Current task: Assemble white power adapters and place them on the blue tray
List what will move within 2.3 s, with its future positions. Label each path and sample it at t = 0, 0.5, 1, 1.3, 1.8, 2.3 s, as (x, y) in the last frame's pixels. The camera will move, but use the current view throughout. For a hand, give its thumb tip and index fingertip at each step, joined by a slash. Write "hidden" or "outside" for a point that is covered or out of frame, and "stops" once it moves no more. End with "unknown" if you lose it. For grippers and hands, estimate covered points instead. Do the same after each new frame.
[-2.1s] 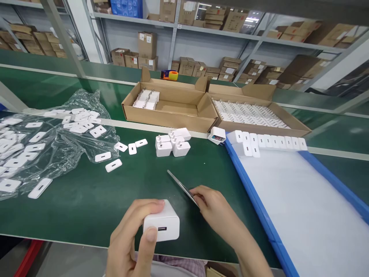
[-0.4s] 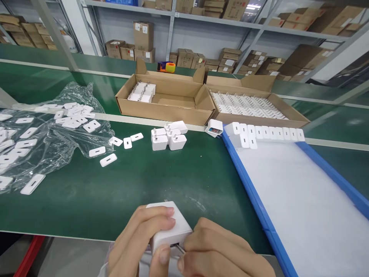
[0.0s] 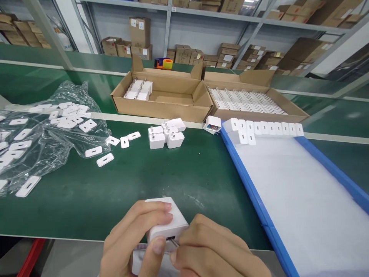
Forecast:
white power adapter: (168, 220) (164, 223) (160, 227) (155, 205) (165, 222) (174, 245)
metal tweezers: hidden hidden (296, 249) (175, 182) stops

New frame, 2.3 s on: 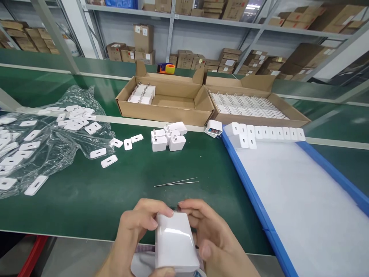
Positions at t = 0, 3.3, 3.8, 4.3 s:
white power adapter: (175, 242) (149, 254) (152, 255) (165, 241)
right hand: (198, 255)/(177, 208) outside/(156, 214) outside/(167, 200) (178, 248)/(170, 206)

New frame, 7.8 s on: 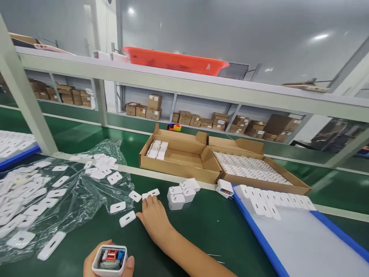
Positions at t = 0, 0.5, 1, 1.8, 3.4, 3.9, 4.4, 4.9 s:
white slotted cover plate: hidden (152, 223) outside hidden hidden hidden outside outside
right hand: (139, 212)/(139, 204) (159, 221)/(151, 223) outside outside unknown

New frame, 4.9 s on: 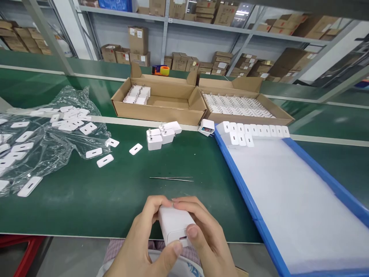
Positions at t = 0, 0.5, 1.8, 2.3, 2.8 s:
metal tweezers: (172, 178) (172, 178) hidden hidden (196, 236)
white power adapter body: (176, 225) (158, 207) (159, 201) stops
white slotted cover plate: (183, 240) (159, 211) (161, 208) (162, 208) (163, 206)
left hand: (182, 232)/(174, 209) (158, 195)/(153, 196) (161, 194)/(159, 197) (161, 195)/(165, 193) (162, 193)/(167, 190)
right hand: (186, 220)/(172, 209) (161, 192)/(159, 205) unknown

